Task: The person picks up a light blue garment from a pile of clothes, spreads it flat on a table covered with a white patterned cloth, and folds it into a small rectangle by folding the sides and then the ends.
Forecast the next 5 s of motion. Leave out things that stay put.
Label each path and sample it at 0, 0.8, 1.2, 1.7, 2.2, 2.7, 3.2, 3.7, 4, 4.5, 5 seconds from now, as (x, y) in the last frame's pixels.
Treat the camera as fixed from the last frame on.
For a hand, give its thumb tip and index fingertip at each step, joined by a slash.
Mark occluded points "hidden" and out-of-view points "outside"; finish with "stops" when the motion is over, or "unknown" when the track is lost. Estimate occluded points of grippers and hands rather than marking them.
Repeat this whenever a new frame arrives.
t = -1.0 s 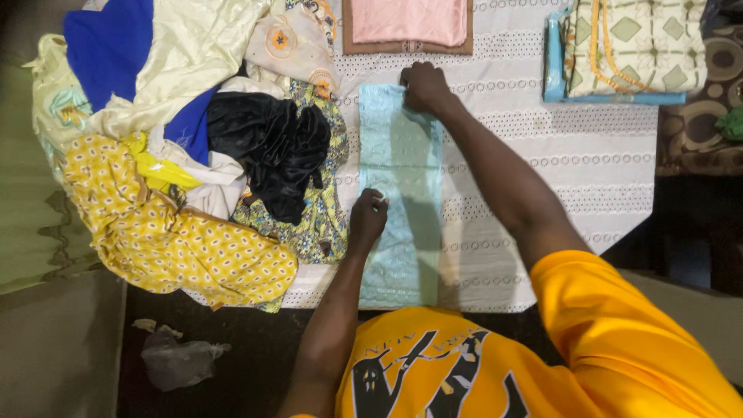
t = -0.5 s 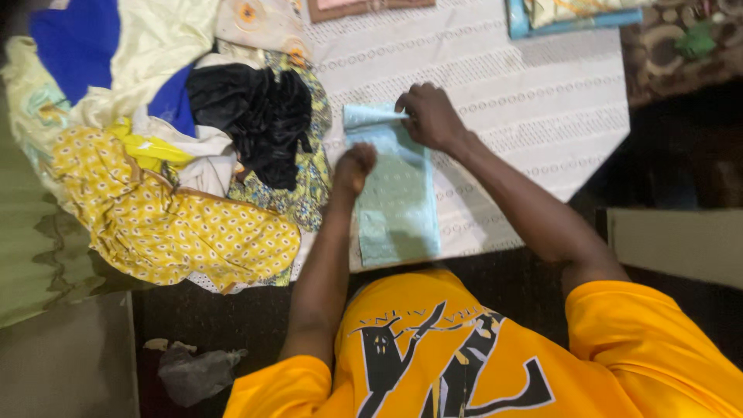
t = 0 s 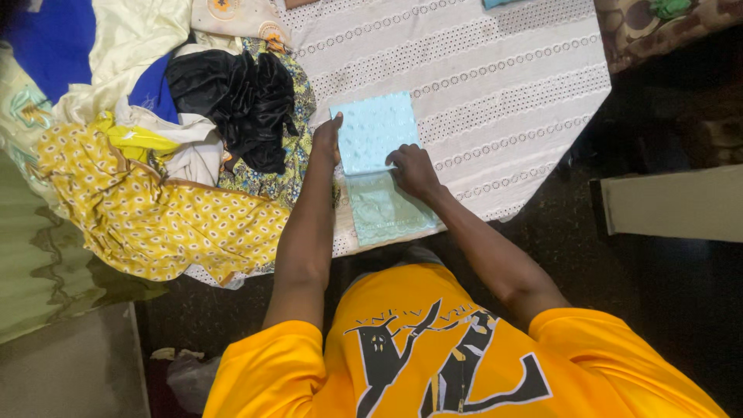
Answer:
light blue garment: (383, 165) (382, 169) (382, 176) (381, 173) (380, 176) (381, 173) (381, 181) (372, 131) (373, 130) (375, 151) (377, 152)
left hand: (342, 112)/(351, 114) (361, 127)/(345, 107) (370, 141)/(361, 117) (371, 133)/(344, 111) (371, 161)/(356, 134) (363, 164)/(345, 141) (336, 137)/(332, 123) (327, 82)/(328, 74) (328, 103)/(327, 88) (338, 190)/(345, 176) (358, 171)/(350, 151)
right hand: (393, 169)/(390, 164) (386, 146)/(388, 131) (371, 133)/(370, 110) (381, 128)/(399, 96) (383, 128)/(401, 97) (389, 123)/(401, 93) (400, 119)/(395, 107) (405, 75)/(410, 69) (410, 91)/(416, 84) (417, 183)/(415, 173) (418, 162)/(408, 148)

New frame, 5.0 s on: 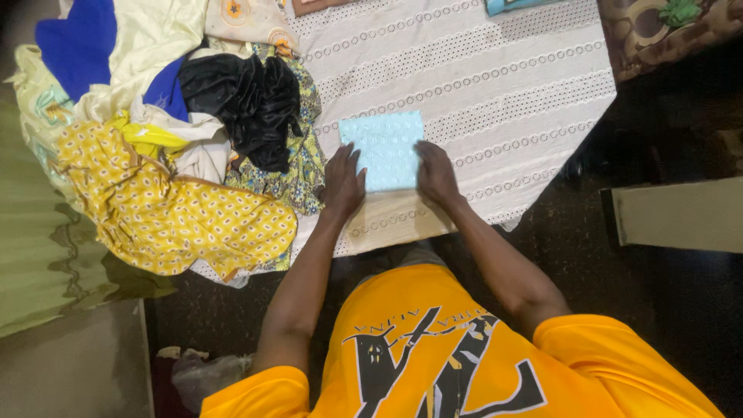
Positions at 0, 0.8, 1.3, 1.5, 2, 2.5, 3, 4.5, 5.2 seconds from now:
light blue garment: (383, 152) (381, 154) (380, 157) (378, 156) (381, 153) (381, 161) (385, 149) outside outside
left hand: (364, 170)/(357, 151) (379, 149)/(355, 126) (367, 140)/(347, 119) (354, 146)/(333, 125) (351, 160)/(337, 159) (360, 166)/(344, 164) (362, 148)/(353, 137) outside outside
right hand: (423, 163)/(414, 149) (383, 146)/(397, 117) (387, 145)/(400, 117) (394, 144)/(407, 118) (414, 151)/(422, 142) (403, 153)/(417, 155) (405, 144)/(407, 135) outside outside

